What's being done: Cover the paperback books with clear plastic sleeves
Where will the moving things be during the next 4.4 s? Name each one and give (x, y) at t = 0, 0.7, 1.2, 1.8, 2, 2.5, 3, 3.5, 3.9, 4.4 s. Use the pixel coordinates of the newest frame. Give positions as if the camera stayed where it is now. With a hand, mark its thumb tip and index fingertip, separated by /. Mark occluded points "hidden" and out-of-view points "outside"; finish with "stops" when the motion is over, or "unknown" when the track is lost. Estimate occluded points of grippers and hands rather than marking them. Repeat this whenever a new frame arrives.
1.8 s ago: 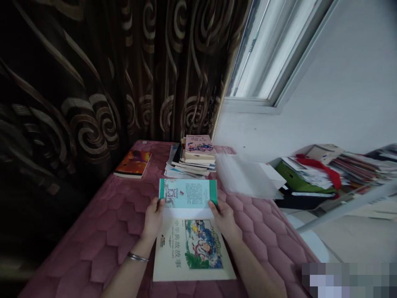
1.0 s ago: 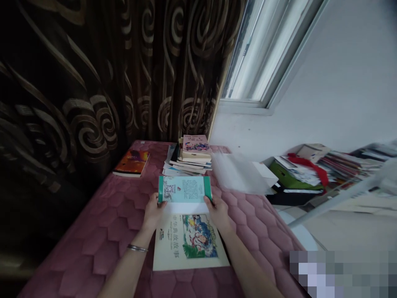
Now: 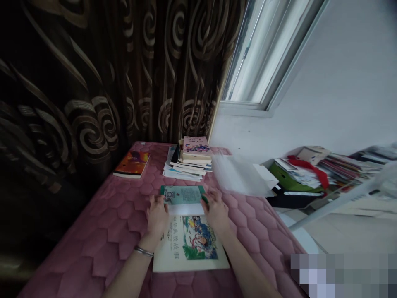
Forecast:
left hand: (164, 204)/(165, 198) (179, 200)/(183, 196) (179, 200)/(180, 189) (174, 195)/(166, 185) (170, 194)/(161, 186) (166, 211)/(164, 203) (165, 210)/(164, 211) (164, 211)/(165, 215) (166, 211)/(166, 212) (171, 211)/(172, 204)
right hand: (203, 200)/(202, 193) (200, 203)/(196, 202) (178, 196)/(180, 187) (189, 194)/(196, 187) (189, 195)/(196, 187) (185, 195)/(190, 189) (159, 188)/(167, 187) (159, 194)/(167, 194) (166, 193)/(169, 194) (204, 208)/(200, 209)

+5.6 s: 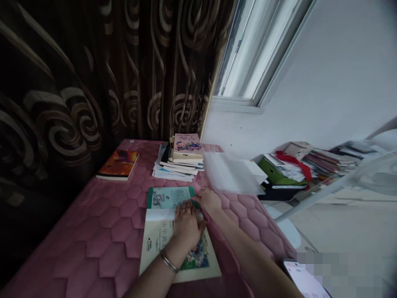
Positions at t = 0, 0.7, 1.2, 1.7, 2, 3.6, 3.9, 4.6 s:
clear plastic book sleeve: (172, 197) (172, 197) (172, 197) (174, 198) (174, 197) (175, 196) (174, 198) (155, 212)
left hand: (204, 220)/(195, 205) (203, 220)/(194, 205) (197, 223)/(192, 203) (165, 203)/(166, 196) (170, 201)/(171, 192) (165, 191)/(164, 188) (166, 193)/(164, 184) (151, 209)/(143, 215)
right hand: (194, 195)/(199, 197) (192, 190)/(197, 192) (192, 207)/(188, 203) (186, 211)/(188, 204) (178, 204)/(184, 198) (221, 245)/(220, 246) (211, 251)/(213, 258) (204, 201)/(207, 203)

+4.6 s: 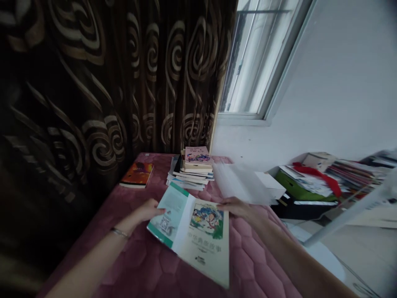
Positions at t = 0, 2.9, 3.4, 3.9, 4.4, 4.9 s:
green illustrated paperback book: (194, 228) (200, 225) (203, 230) (203, 230) (203, 229) (196, 229)
clear plastic book sleeve: (171, 215) (199, 222) (203, 229) (203, 230) (203, 229) (196, 229)
left hand: (168, 212)/(161, 217) (203, 216)/(195, 199) (215, 234)/(208, 211) (180, 217)/(179, 206) (182, 218)/(181, 203) (175, 222)/(178, 208)

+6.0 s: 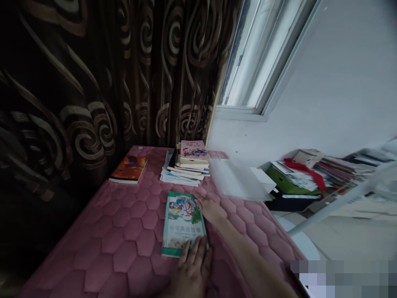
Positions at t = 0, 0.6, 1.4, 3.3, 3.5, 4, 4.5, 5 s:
green illustrated paperback book: (184, 223) (184, 223) (184, 223) (185, 224) (187, 222) (189, 213) (188, 214) (187, 223)
clear plastic book sleeve: (184, 223) (184, 223) (184, 223) (185, 224) (187, 221) (189, 212) (189, 212) (188, 221)
left hand: (210, 282)/(213, 249) (208, 271)/(213, 250) (212, 289)/(212, 248) unknown
right hand: (197, 200)/(194, 194) (171, 219)/(166, 203) (188, 212)/(185, 200) (197, 221)/(194, 212) (197, 220)/(198, 206) (200, 216)/(198, 211) (204, 228)/(190, 220) (198, 245)/(188, 235)

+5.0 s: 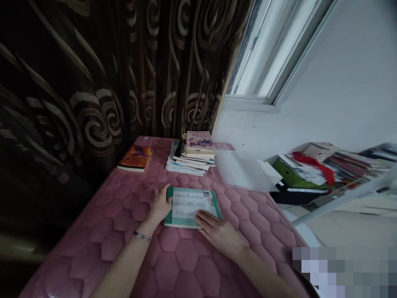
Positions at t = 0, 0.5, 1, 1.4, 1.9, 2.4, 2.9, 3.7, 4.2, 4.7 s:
clear plastic book sleeve: (192, 207) (192, 207) (192, 208) (191, 203) (187, 170) (187, 169) (190, 173) stops
left hand: (167, 198)/(169, 184) (166, 201)/(170, 191) (165, 202)/(174, 193) (167, 200)/(174, 199) (168, 199)/(171, 189) (168, 199)/(172, 192) (168, 198)/(173, 191) (173, 235)/(181, 205) (174, 218)/(179, 208) (171, 188)/(170, 196)
right hand: (202, 228)/(192, 219) (203, 227)/(195, 220) (204, 228)/(196, 220) (206, 215)/(199, 216) (199, 158)/(198, 161) (199, 157)/(199, 158) (192, 223)/(188, 208) (197, 224)/(189, 218) (199, 214)/(195, 218) (186, 206)/(181, 199)

